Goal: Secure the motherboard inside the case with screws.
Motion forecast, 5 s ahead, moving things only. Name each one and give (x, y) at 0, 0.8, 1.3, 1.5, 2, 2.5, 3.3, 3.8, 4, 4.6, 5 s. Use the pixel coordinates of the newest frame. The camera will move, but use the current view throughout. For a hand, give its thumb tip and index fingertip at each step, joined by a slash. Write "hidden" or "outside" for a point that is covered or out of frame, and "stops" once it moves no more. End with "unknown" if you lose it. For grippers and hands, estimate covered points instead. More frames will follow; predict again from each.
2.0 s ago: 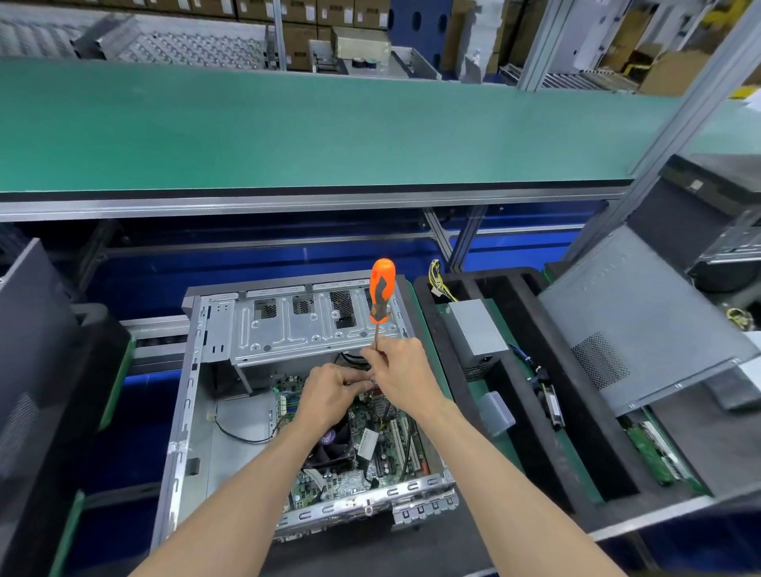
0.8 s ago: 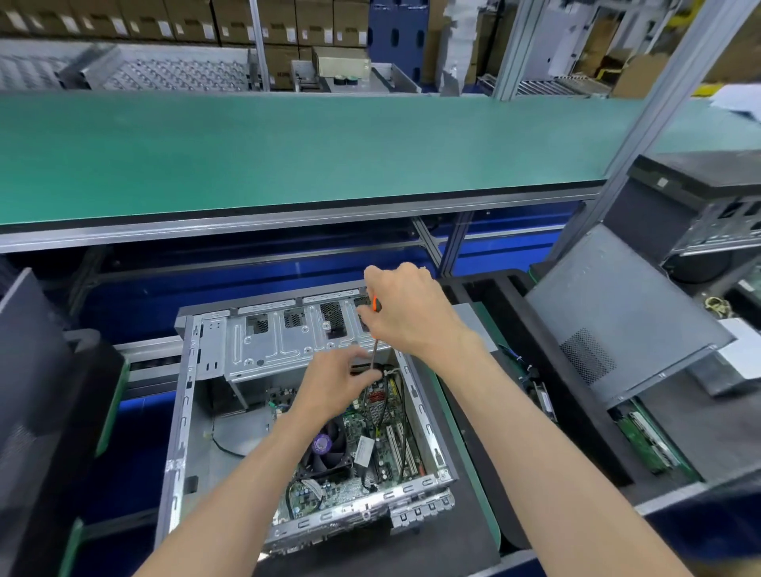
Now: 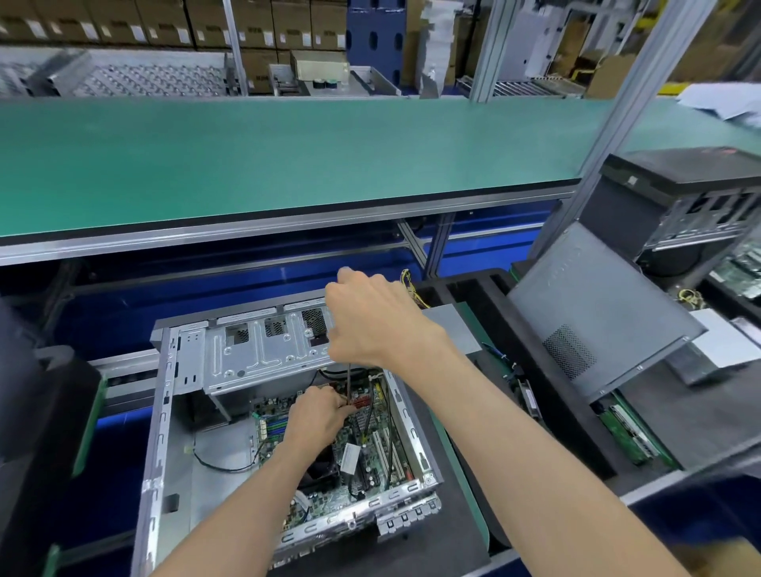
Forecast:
left hand: (356, 403)/(338, 420) (344, 404)/(343, 399) (355, 397)/(352, 398) stops
right hand: (336, 323)/(344, 309) (345, 333)/(342, 315) (340, 312)/(348, 306) (341, 330)/(332, 314) (340, 310)/(346, 304) (337, 328)/(332, 312) (344, 327)/(329, 311) (345, 306)/(352, 295) (345, 324)/(335, 309) (347, 307)/(352, 302) (346, 303)/(360, 298)

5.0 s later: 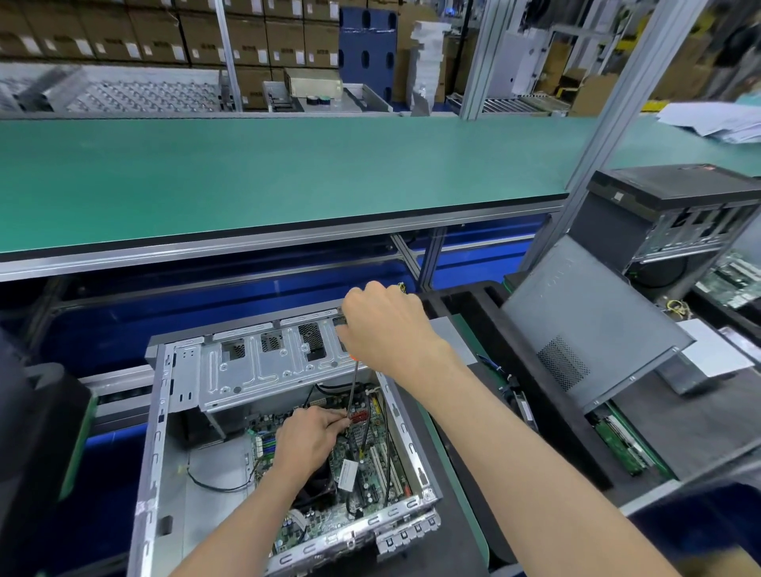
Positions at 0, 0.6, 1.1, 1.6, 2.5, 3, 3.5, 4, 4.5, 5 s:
orange and gray screwdriver: (358, 346) (345, 343) (356, 346) (352, 345) (343, 344) (348, 345) (353, 343) (343, 343) stops
right hand: (345, 317)/(358, 313) (344, 339)/(343, 324) (347, 313)/(356, 311) (342, 332)/(349, 324) (343, 343)/(334, 325) (339, 329)/(343, 315) (336, 321)/(348, 311) (340, 344)/(332, 320) (344, 334)/(342, 317) (340, 340)/(339, 319)

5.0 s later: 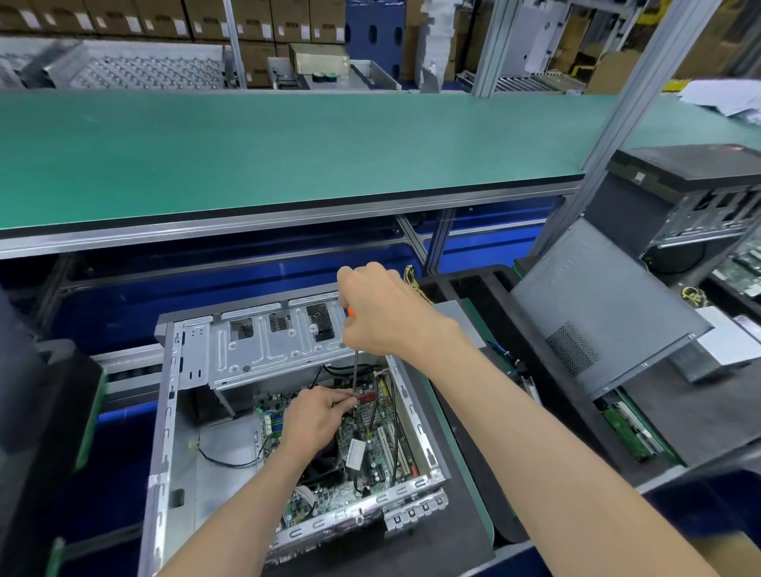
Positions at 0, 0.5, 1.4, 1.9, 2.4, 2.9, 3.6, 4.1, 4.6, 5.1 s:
orange and gray screwdriver: (353, 324) (350, 331) (375, 296) (353, 277) (351, 276) (368, 264) (376, 264) (380, 261) (385, 247) (388, 270)
left hand: (354, 394)/(355, 394) (356, 393)/(358, 397) (302, 381)/(318, 386) (302, 409)/(324, 375) (301, 408)/(320, 373) (317, 391)/(324, 390) (312, 390)/(319, 382) (300, 380)/(308, 376) (308, 379)/(319, 380) (383, 370)/(381, 367)
right hand: (350, 320)/(350, 298) (344, 314)/(342, 292) (359, 332)/(360, 357) (327, 316)/(324, 341) (326, 312)/(326, 341) (343, 302)/(338, 328) (348, 301)/(339, 328) (343, 296)/(334, 321) (362, 286)/(360, 313) (373, 283)/(387, 290)

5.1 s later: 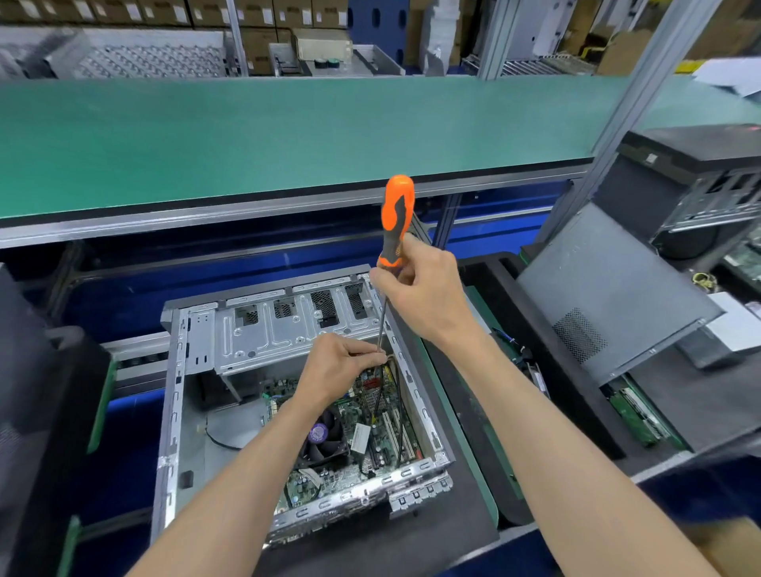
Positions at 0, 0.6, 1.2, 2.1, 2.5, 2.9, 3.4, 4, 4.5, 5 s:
orange and gray screwdriver: (391, 252) (385, 280) (391, 294) (390, 297) stops
left hand: (387, 355)/(385, 351) (392, 367)/(388, 364) (395, 368)/(392, 363) (393, 370)/(389, 363) (393, 369)/(389, 363) (363, 370)/(364, 368) (361, 378)/(358, 375) stops
right hand: (376, 265)/(390, 272) (375, 277)/(387, 282) (382, 291)/(396, 297) (385, 286)/(392, 270) (383, 295)/(392, 279) (373, 297)/(376, 281) (380, 277)/(386, 270) (383, 281)/(383, 273) (379, 290)/(382, 272) (384, 284)/(384, 269)

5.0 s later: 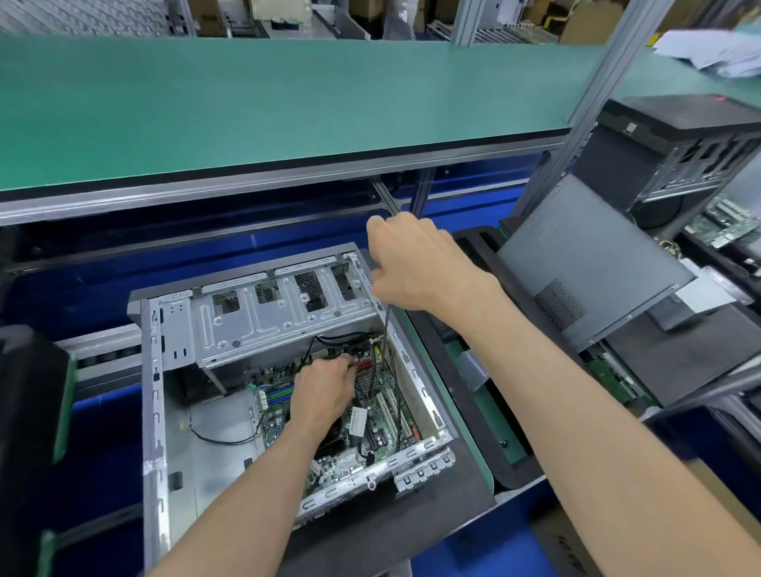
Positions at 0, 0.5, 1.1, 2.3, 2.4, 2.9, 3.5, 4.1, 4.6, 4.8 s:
orange and gray screwdriver: (388, 280) (384, 282) (395, 284) (392, 288) (392, 288) (405, 284) (391, 282) stops
right hand: (384, 262)/(385, 247) (373, 269)/(378, 249) (381, 262)/(398, 258) (386, 283)/(380, 262) (388, 275)/(385, 259) (395, 261)/(409, 260) (396, 280)/(382, 265) (388, 279)/(379, 254) (391, 268)/(389, 251) (392, 280)/(380, 257)

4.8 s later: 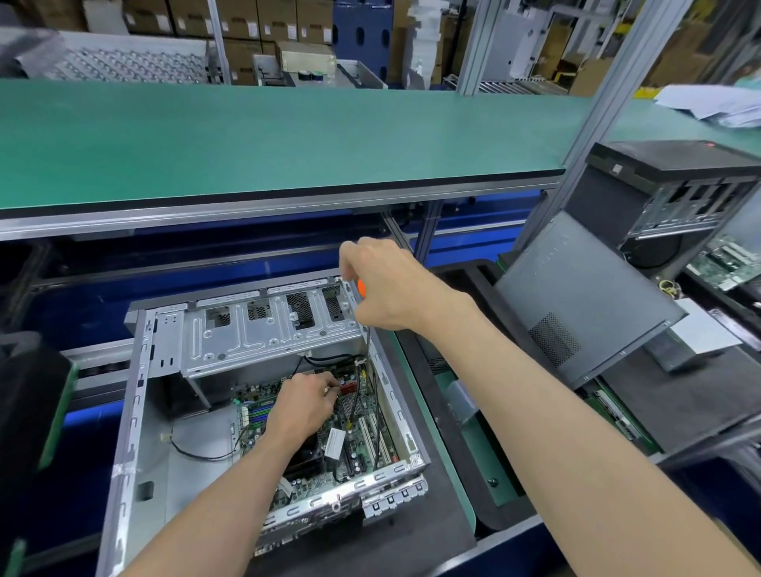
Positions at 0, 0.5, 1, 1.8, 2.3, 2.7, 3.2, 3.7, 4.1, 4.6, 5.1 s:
right hand: (364, 299)/(353, 276) (363, 285)/(361, 271) (360, 292)/(362, 278) (362, 286)/(367, 275) (358, 293)/(356, 279) (362, 288)/(361, 272) (363, 269)/(370, 267) (359, 286)/(363, 274) (350, 290)/(352, 274) (353, 295)/(352, 274) (361, 295)/(357, 277)

